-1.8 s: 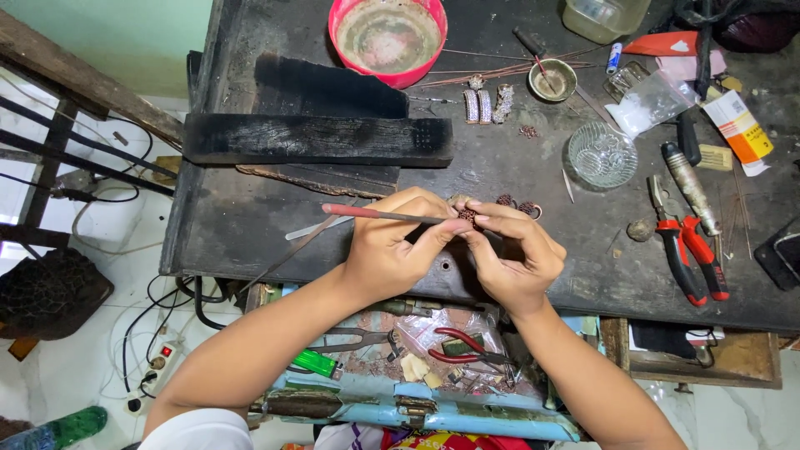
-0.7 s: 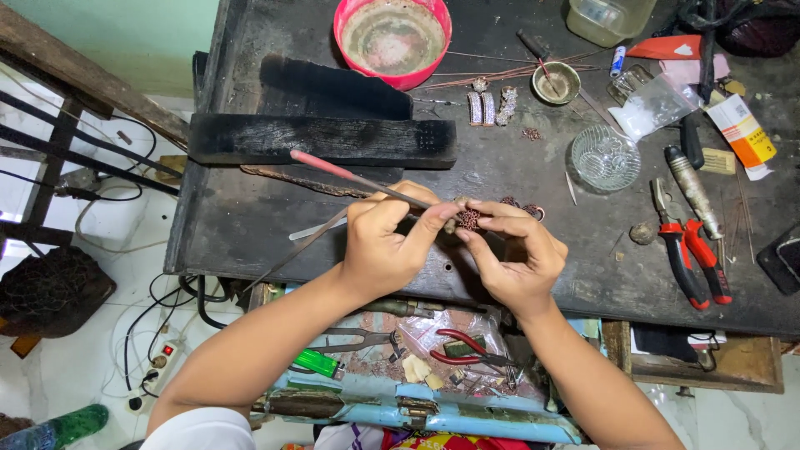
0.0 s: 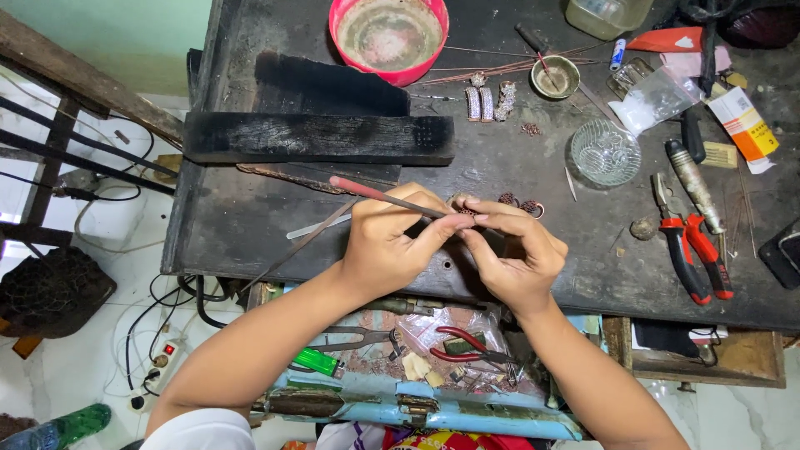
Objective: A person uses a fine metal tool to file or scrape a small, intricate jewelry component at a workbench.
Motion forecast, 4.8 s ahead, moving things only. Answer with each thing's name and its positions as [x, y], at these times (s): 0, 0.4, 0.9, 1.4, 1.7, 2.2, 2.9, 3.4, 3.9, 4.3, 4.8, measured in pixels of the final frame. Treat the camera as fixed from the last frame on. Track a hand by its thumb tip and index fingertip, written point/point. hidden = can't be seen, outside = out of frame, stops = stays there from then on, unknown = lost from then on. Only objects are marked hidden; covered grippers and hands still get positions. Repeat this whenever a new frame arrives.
thin metal tool with red handle: [396, 201] [393, 211] [375, 193] [375, 199] [386, 197] [388, 197] [387, 189] [385, 191] [376, 188] [383, 194] [393, 201]
left hand: [471, 212]/[456, 223] [466, 212]/[456, 227] [455, 205]/[444, 223] [454, 203]/[449, 217] [458, 204]/[450, 218] [459, 206]/[455, 220] [457, 205]/[450, 218] [456, 204]/[450, 216] [455, 203]/[445, 219] [456, 205]/[449, 221] [464, 210]/[458, 221]

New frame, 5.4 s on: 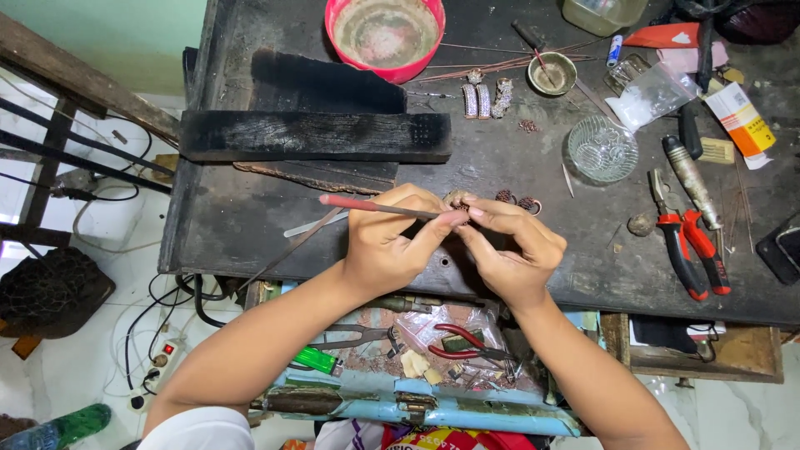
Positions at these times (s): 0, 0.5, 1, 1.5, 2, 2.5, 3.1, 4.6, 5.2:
thin metal tool with red handle: [389, 209] [394, 207] [384, 178] [363, 163] [372, 169] [383, 168] [376, 162] [383, 181] [373, 171]
left hand: [463, 209]/[445, 227] [458, 208]/[452, 226] [454, 202]/[444, 217] [432, 187]/[433, 203] [436, 193]/[435, 213] [451, 197]/[439, 209] [446, 190]/[438, 203] [450, 201]/[446, 215] [446, 196]/[440, 209]

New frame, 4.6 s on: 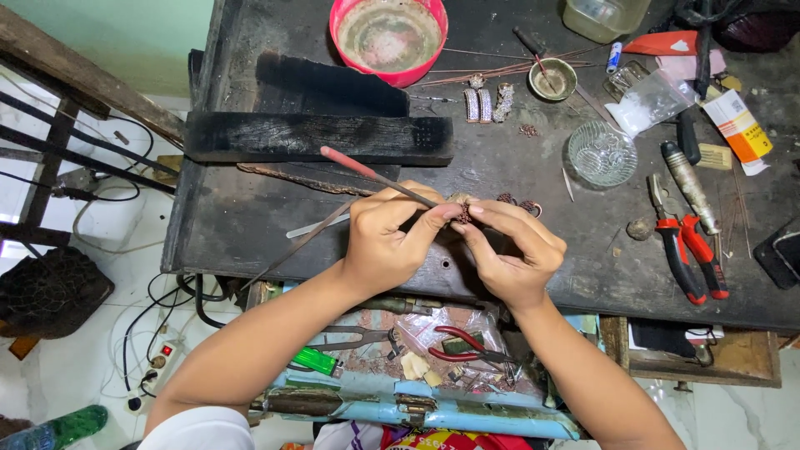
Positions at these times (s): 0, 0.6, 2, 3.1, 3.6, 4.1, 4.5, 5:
thin metal tool with red handle: [388, 183] [377, 172] [391, 187] [374, 155] [383, 164] [396, 179] [388, 184] [381, 188]
left hand: [453, 203]/[449, 217] [449, 198]/[443, 211] [460, 203]/[451, 223] [440, 186]/[434, 204] [449, 198]/[440, 211] [460, 206]/[449, 221] [454, 200]/[448, 222] [455, 203]/[440, 222]

